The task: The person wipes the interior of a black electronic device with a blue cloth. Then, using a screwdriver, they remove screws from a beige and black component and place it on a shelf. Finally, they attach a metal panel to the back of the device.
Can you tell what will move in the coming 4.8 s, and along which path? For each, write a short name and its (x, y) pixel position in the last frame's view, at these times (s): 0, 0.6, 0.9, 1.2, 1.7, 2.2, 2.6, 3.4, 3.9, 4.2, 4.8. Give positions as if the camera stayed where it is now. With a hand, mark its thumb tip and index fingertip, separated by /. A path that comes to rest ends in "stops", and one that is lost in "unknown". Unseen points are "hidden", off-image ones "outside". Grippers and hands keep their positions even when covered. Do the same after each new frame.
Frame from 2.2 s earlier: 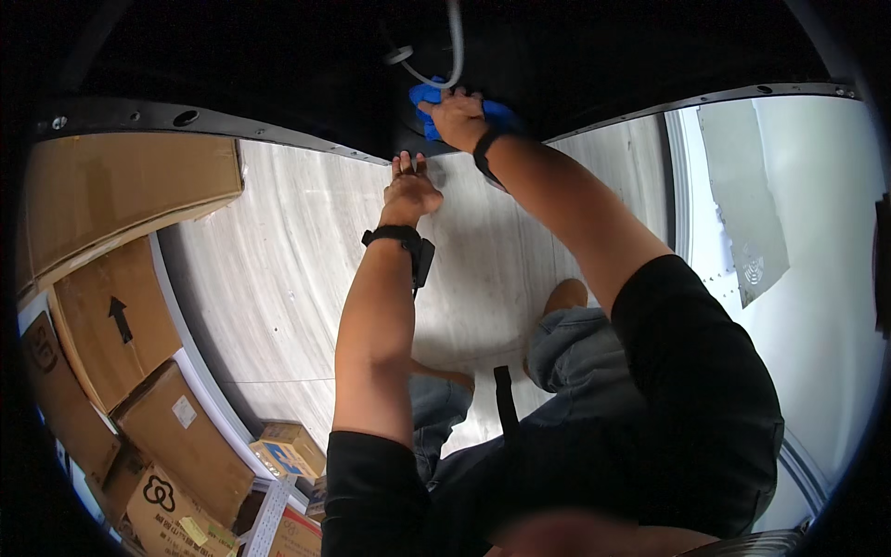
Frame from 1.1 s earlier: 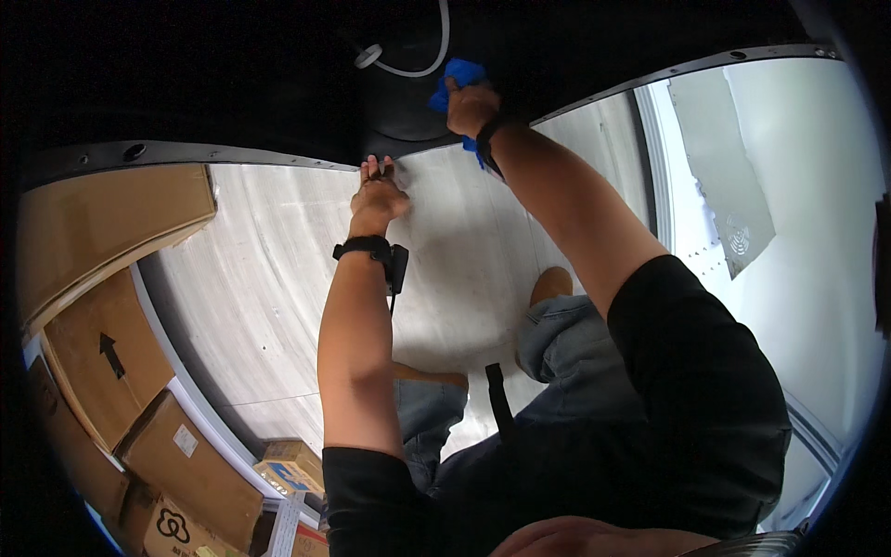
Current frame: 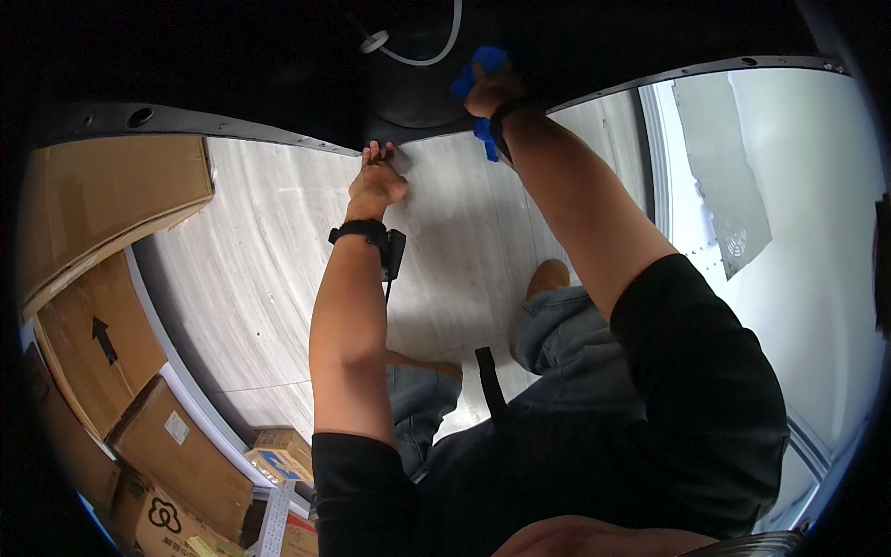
blue microfiber cloth: (480, 78) (480, 125) (467, 140) (413, 139) (400, 119) (402, 92) (397, 121) (400, 121) (455, 127) (452, 124) (459, 115)
left hand: (392, 177)/(388, 144) (395, 178)/(385, 148) (400, 179)/(390, 144) (398, 174)/(384, 143) (404, 182)/(394, 167) (394, 171)/(388, 142) (399, 181)/(392, 164) (400, 184)/(392, 163) (395, 175)/(378, 139) stops
right hand: (472, 96)/(483, 58) (467, 131)/(497, 90) (459, 159)/(468, 105) (422, 147)/(397, 116) (396, 144)/(373, 141) (378, 108)/(375, 99) (389, 147)/(373, 137) (394, 146)/(372, 134) (456, 148)/(437, 118) (447, 151)/(434, 119) (459, 136)/(441, 110)

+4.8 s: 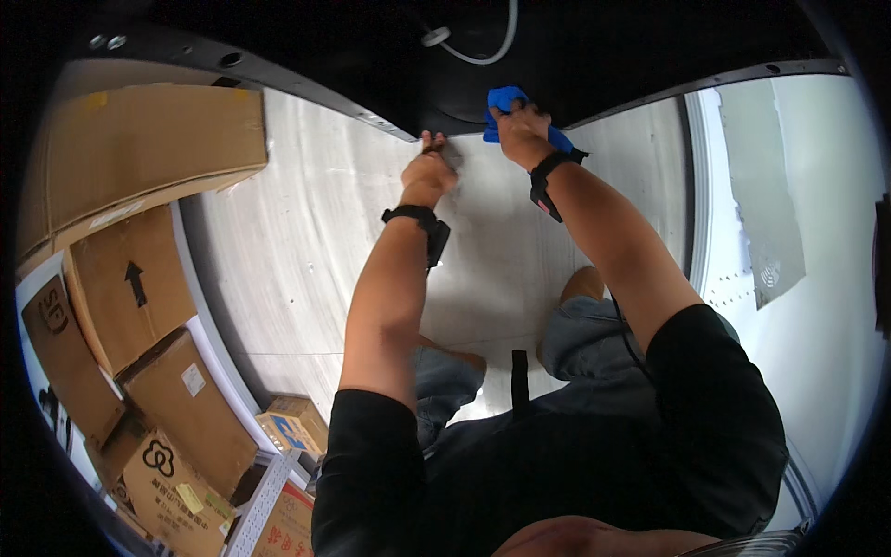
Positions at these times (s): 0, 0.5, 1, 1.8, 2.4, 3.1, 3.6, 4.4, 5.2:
blue microfiber cloth: (512, 114) (453, 136) (365, 53) (419, 99) (434, 132) (438, 144) (452, 154) (550, 92) (668, 62)
left hand: (442, 171)/(438, 132) (388, 153)/(388, 150) (288, 74)/(278, 80) (351, 103)/(344, 106) (383, 120)/(369, 115) (387, 122)/(380, 135) (389, 122)/(384, 130) (555, 68)/(505, 35) (655, 52)/(706, 18)
right hand: (510, 135)/(496, 108) (449, 128)/(430, 73) (380, 27)/outside (435, 93)/(369, 64) (444, 126)/(403, 101) (441, 135)/(409, 113) (442, 137)/(423, 108) (723, 92)/(733, 46) (779, 62)/(800, 37)

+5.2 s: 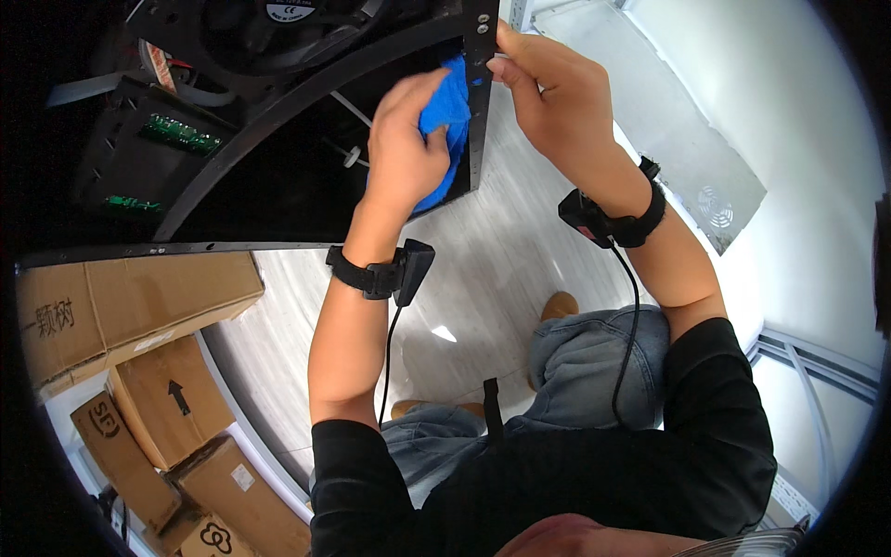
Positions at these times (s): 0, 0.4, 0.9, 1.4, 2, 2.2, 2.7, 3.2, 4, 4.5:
blue microfiber cloth: (443, 125) (440, 134) (445, 145) (451, 161) (455, 165) (453, 184) (411, 211) (437, 109) (428, 110) (380, 145)
left hand: (436, 123)/(450, 72) (441, 121)/(445, 72) (445, 145)/(445, 102) (440, 153)/(433, 119) (454, 173)/(448, 139) (454, 177)/(444, 145) (395, 179)/(371, 146) (307, 175)/(259, 112) (282, 199)/(263, 118) (293, 177)/(257, 107)
right hand: (495, 61)/(488, 26) (480, 77)/(505, 77) (488, 76)/(514, 81) (484, 90)/(507, 95) (487, 91)/(509, 95) (486, 92)/(506, 98) (396, 247)/(371, 142) (462, 130)/(412, 47) (458, 139)/(400, 67) (426, 158)/(354, 102)

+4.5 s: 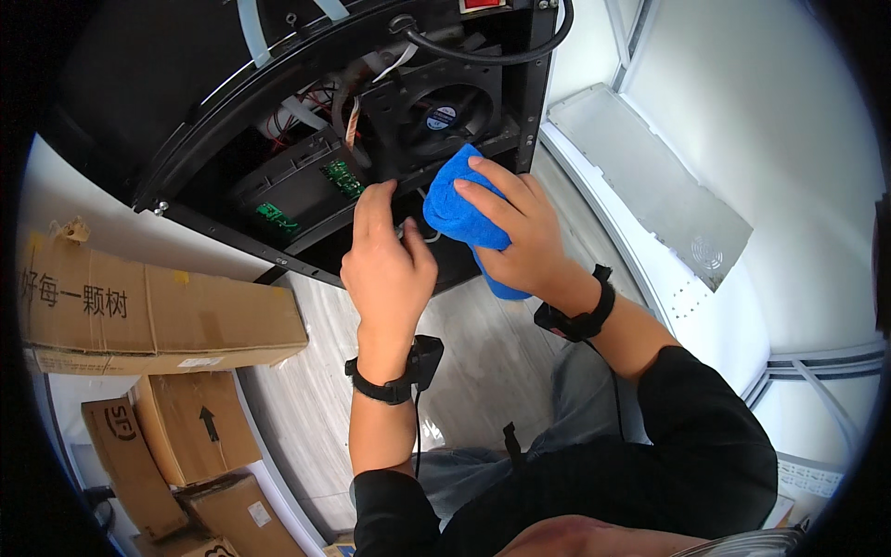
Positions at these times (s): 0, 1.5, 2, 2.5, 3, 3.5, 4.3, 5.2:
blue microfiber cloth: (468, 212) (462, 199) (478, 216) (462, 155) (413, 193) (449, 149) (493, 219) (468, 185)
left hand: (405, 227)/(388, 177) (410, 217)/(401, 170) (409, 216)/(400, 167) (412, 214)/(403, 167) (412, 219)/(404, 204) (415, 219)/(402, 167) stops
right hand: (491, 222)/(459, 184) (482, 213)/(434, 162) (481, 216)/(443, 163) (478, 156)/(433, 111) (453, 206)/(390, 183) (479, 164)/(431, 132) (483, 211)/(491, 141) (485, 190)/(448, 147)

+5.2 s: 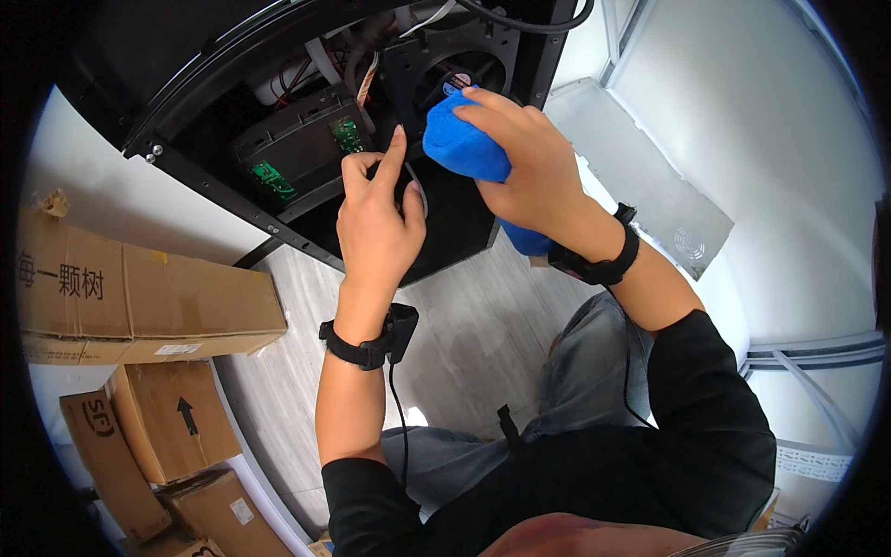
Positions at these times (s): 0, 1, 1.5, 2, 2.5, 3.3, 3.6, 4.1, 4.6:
blue microfiber cloth: (473, 153) (448, 131) (452, 125) (449, 141) (456, 130) (480, 132) (484, 123) (475, 160) (467, 160)
right hand: (488, 161)/(459, 113) (475, 140)/(446, 120) (482, 142)/(449, 114) (488, 153)/(445, 123) (496, 143)/(452, 113) (491, 136)/(465, 89) (508, 138)/(472, 94) (499, 178)/(462, 135) (496, 174)/(450, 132)

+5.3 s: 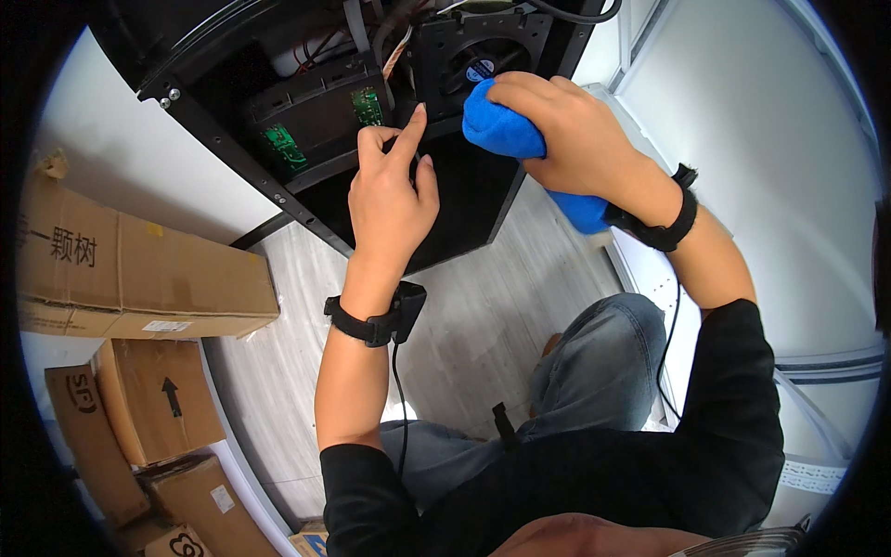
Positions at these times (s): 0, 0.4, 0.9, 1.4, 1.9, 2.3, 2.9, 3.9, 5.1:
blue microfiber cloth: (510, 131) (514, 122) (493, 140) (465, 153) (564, 182) hidden hidden hidden hidden
left hand: (422, 160)/(423, 113) (427, 160)/(426, 110) (424, 165)/(417, 122) (417, 160)/(420, 123) (437, 214)/(452, 178) unknown
right hand: (533, 143)/(494, 98) (541, 140)/(503, 95) (527, 168)/(494, 125) (491, 180)/(464, 136) (544, 222)/(572, 123) unknown

